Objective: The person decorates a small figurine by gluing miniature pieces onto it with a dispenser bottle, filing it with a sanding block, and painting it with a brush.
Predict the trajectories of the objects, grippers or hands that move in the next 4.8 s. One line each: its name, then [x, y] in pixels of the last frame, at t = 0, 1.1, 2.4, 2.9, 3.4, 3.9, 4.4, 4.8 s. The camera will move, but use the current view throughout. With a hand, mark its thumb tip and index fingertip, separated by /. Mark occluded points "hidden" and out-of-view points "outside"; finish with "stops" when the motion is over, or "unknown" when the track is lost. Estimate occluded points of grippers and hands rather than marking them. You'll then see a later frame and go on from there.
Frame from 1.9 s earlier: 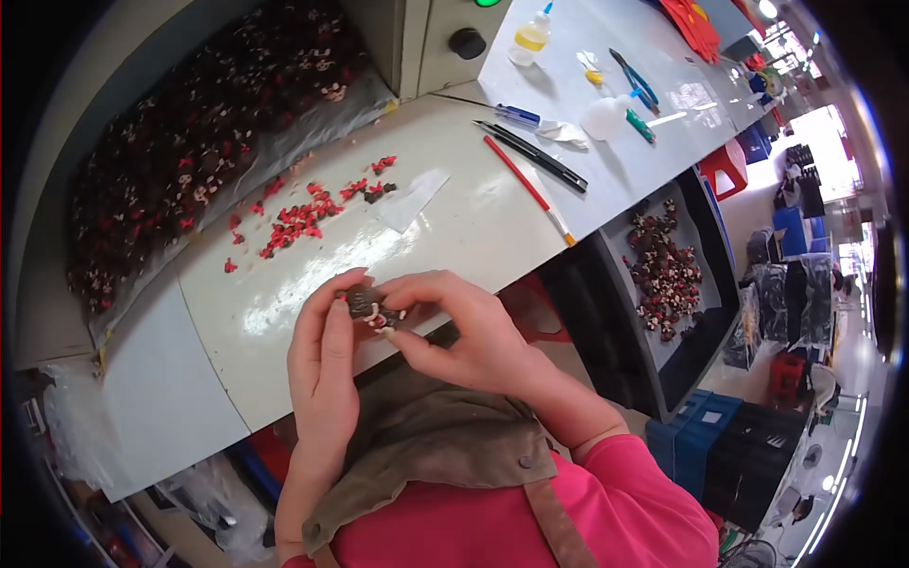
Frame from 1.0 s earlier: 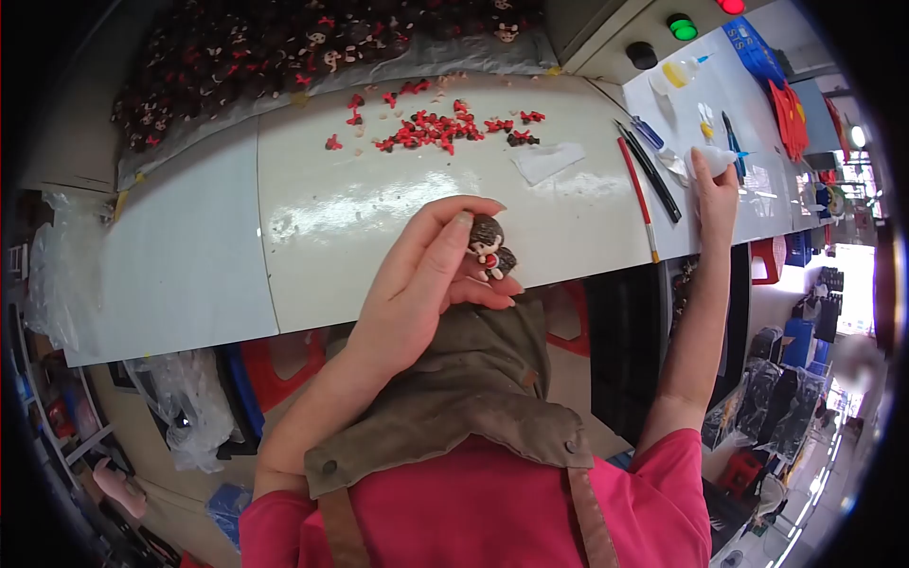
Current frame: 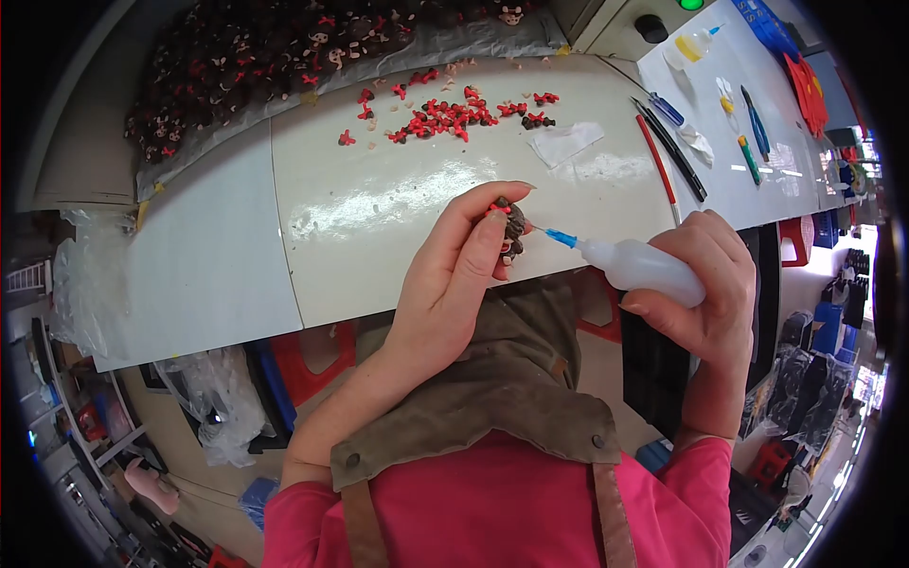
white glue bottle with blue nozzle: [642, 268] [676, 250] [749, 192] [739, 138] stops
left hand: [489, 220]/[514, 190] [494, 218]/[520, 190] [477, 220]/[501, 196] [487, 227]/[510, 201] [493, 236]/[506, 178] [504, 233]/[496, 164] [507, 239]/[504, 167] [491, 229]/[518, 179]
right hand: [616, 309]/[656, 255] [658, 284]/[679, 232] [755, 194]/[747, 175] [727, 138]/[741, 136] [548, 259]/[582, 204] [507, 258]/[540, 222] [515, 257]/[542, 231] [522, 248]/[545, 220]

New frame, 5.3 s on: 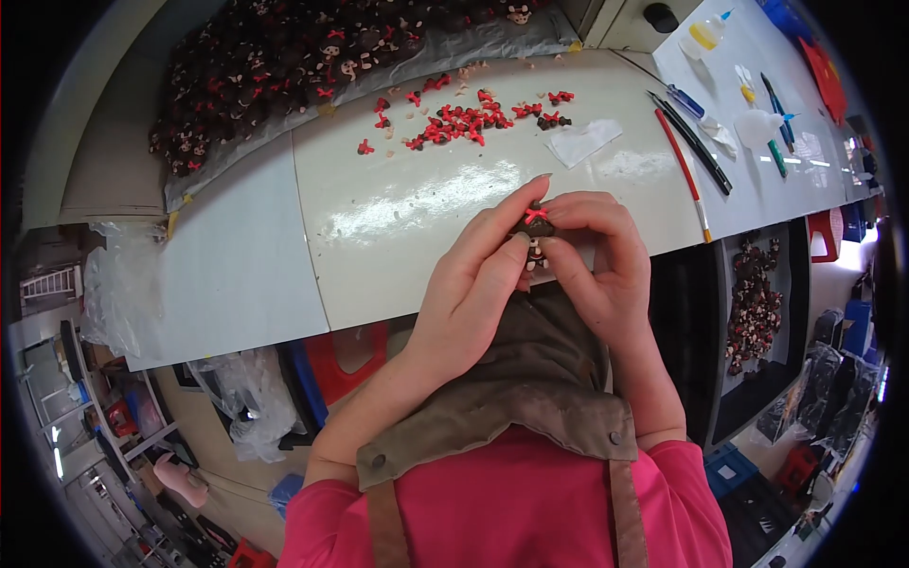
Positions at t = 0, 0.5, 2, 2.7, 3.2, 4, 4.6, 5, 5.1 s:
brown doll figurine with red bow: hidden hidden hidden [522, 198] [522, 219] [508, 233] stops
left hand: [515, 244]/[534, 189] [530, 249]/[538, 196] outside [533, 230]/[524, 175] [521, 259]/[504, 190] [528, 273]/[494, 191] [525, 274]/[500, 191] stops
right hand: [544, 245]/[557, 215] [554, 237]/[556, 208] [773, 309]/[779, 299] [556, 227]/[559, 191] [554, 229]/[548, 197] [551, 249]/[540, 227] [537, 265]/[538, 240] stops

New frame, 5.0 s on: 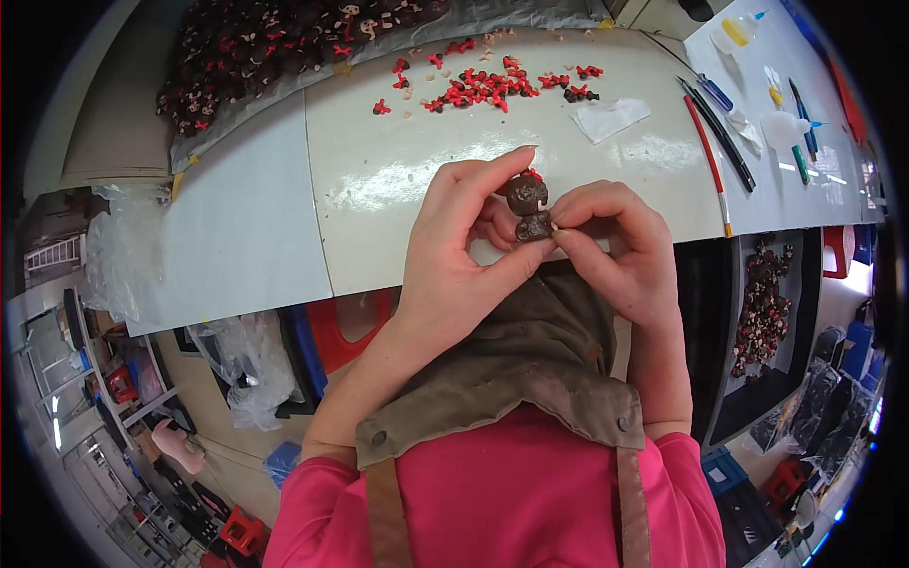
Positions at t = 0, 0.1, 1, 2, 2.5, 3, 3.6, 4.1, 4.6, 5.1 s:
brown doll figurine with red bow: [528, 206] [530, 207] [537, 212] [571, 238] [577, 229] [579, 233] [582, 238] stops
black utility knife: [721, 136] [721, 136] [721, 136] [721, 136] [717, 120] [668, 235] [620, 240] [617, 247] stops
left hand: [539, 246]/[527, 156] [539, 248]/[531, 158] [542, 255]/[544, 158] [578, 279]/[582, 194] [584, 273]/[587, 191] [579, 278]/[586, 194] [583, 286]/[584, 202] stops
right hand: [559, 238]/[566, 217] [557, 241]/[564, 218] [560, 246]/[570, 212] [737, 163]/[737, 149] [726, 139]/[727, 114] [667, 252]/[661, 219] [608, 258]/[619, 239] [597, 266]/[611, 240] [588, 267]/[615, 246] [592, 268]/[624, 251]

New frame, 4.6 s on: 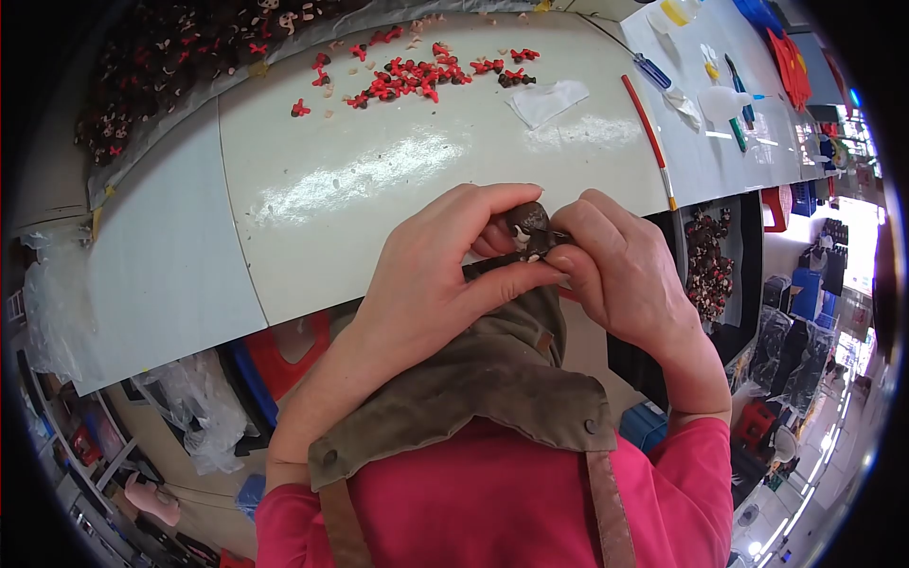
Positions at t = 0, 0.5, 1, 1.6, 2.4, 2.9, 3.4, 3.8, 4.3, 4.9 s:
brown doll figurine with red bow: [531, 231] [532, 233] [534, 235] [535, 238] [535, 240] [535, 240] [537, 259] [541, 264] stops
black utility knife: [561, 236] [565, 238] [569, 244] [570, 247] [567, 247] [568, 245] [575, 252] [568, 255] [568, 260] [567, 266]
left hand: [536, 279]/[529, 193] [536, 281]/[530, 196] [539, 282]/[535, 197] [540, 286]/[540, 197] [541, 287]/[541, 199] [541, 287]/[541, 199] [531, 298]/[554, 217] [534, 300]/[563, 218] stops
right hand: [542, 260]/[567, 235] [546, 261]/[577, 238] [549, 264]/[581, 243] [550, 269]/[583, 244] [549, 270]/[582, 246] [550, 270]/[584, 246] [570, 271]/[588, 240] [571, 273]/[594, 244] [571, 283]/[589, 253] [569, 282]/[594, 250]

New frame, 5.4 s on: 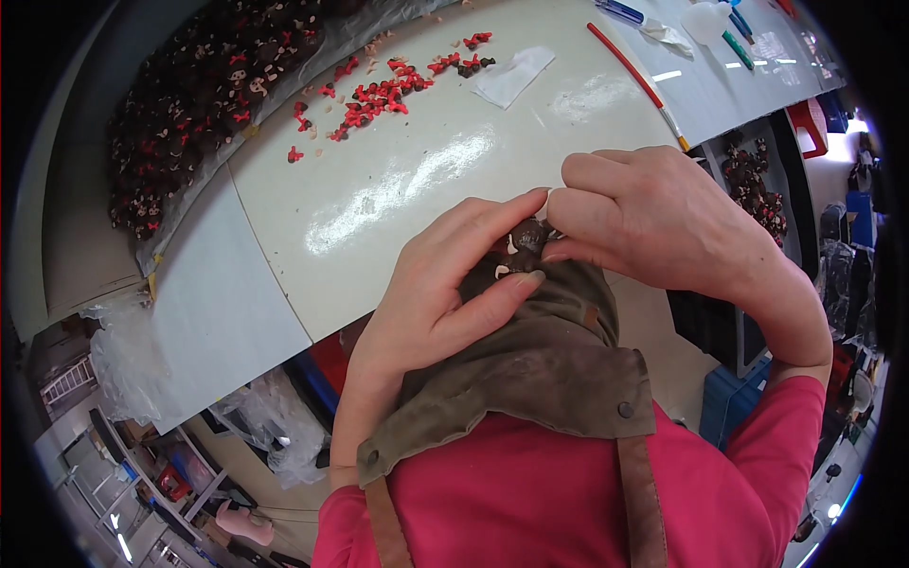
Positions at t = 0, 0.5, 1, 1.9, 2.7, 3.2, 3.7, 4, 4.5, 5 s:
black utility knife: [555, 234] [558, 238] [558, 237] [559, 236] [558, 234] [559, 234] [559, 237] [558, 234] [556, 233] [660, 50]
left hand: [531, 284]/[542, 193] [532, 284]/[543, 194] [531, 285]/[542, 195] [531, 286]/[542, 196] [529, 286]/[539, 196] [530, 285]/[539, 198] [531, 284]/[536, 203] [534, 284]/[535, 204] [536, 285]/[532, 204] [525, 275]/[512, 192]
right hand: [565, 250]/[575, 211] [566, 251]/[577, 213] [568, 252]/[577, 213] [569, 251]/[580, 215] [570, 245]/[584, 214] [568, 246]/[580, 214] [562, 247]/[583, 218] [560, 247]/[586, 220] [562, 246]/[589, 215] [672, 56]/[659, 39]

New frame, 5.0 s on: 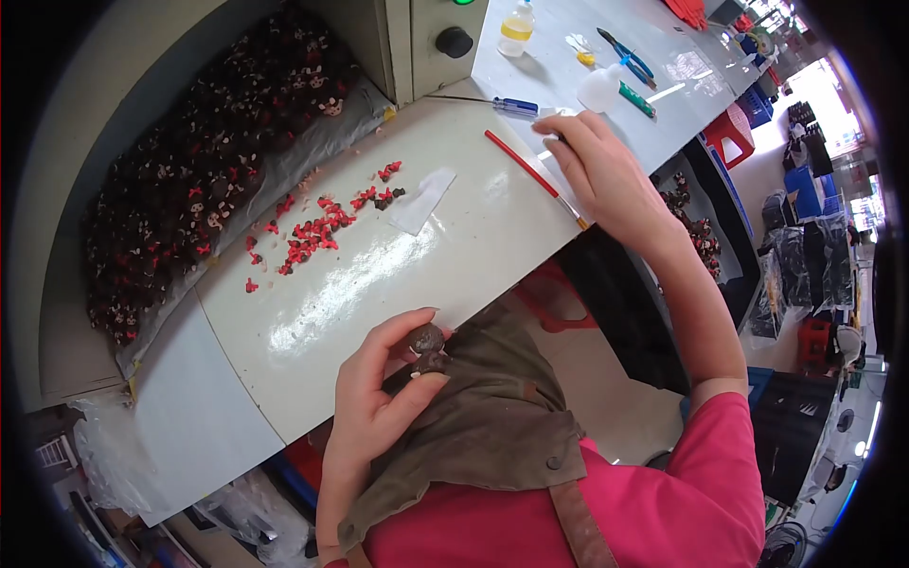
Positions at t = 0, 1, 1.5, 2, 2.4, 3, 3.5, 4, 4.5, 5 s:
brown doll figurine with red bow: [429, 349] [421, 351] [426, 343] [430, 339] [437, 339] [438, 351] [439, 344] [439, 357] [440, 347] [443, 362]
red sanding block: hidden hidden hidden [670, 106] [498, 297] [435, 341] [454, 302] [425, 343] [480, 306] [430, 353]
right hand: [555, 151]/[544, 136] [670, 56]/[667, 56] [656, 90]/[658, 84] [675, 109]/[683, 111] [521, 279]/[508, 266] [458, 332]/[459, 321] [475, 298]/[476, 289] [460, 335]/[462, 323] [508, 308]/[490, 287] [463, 347]/[452, 334]

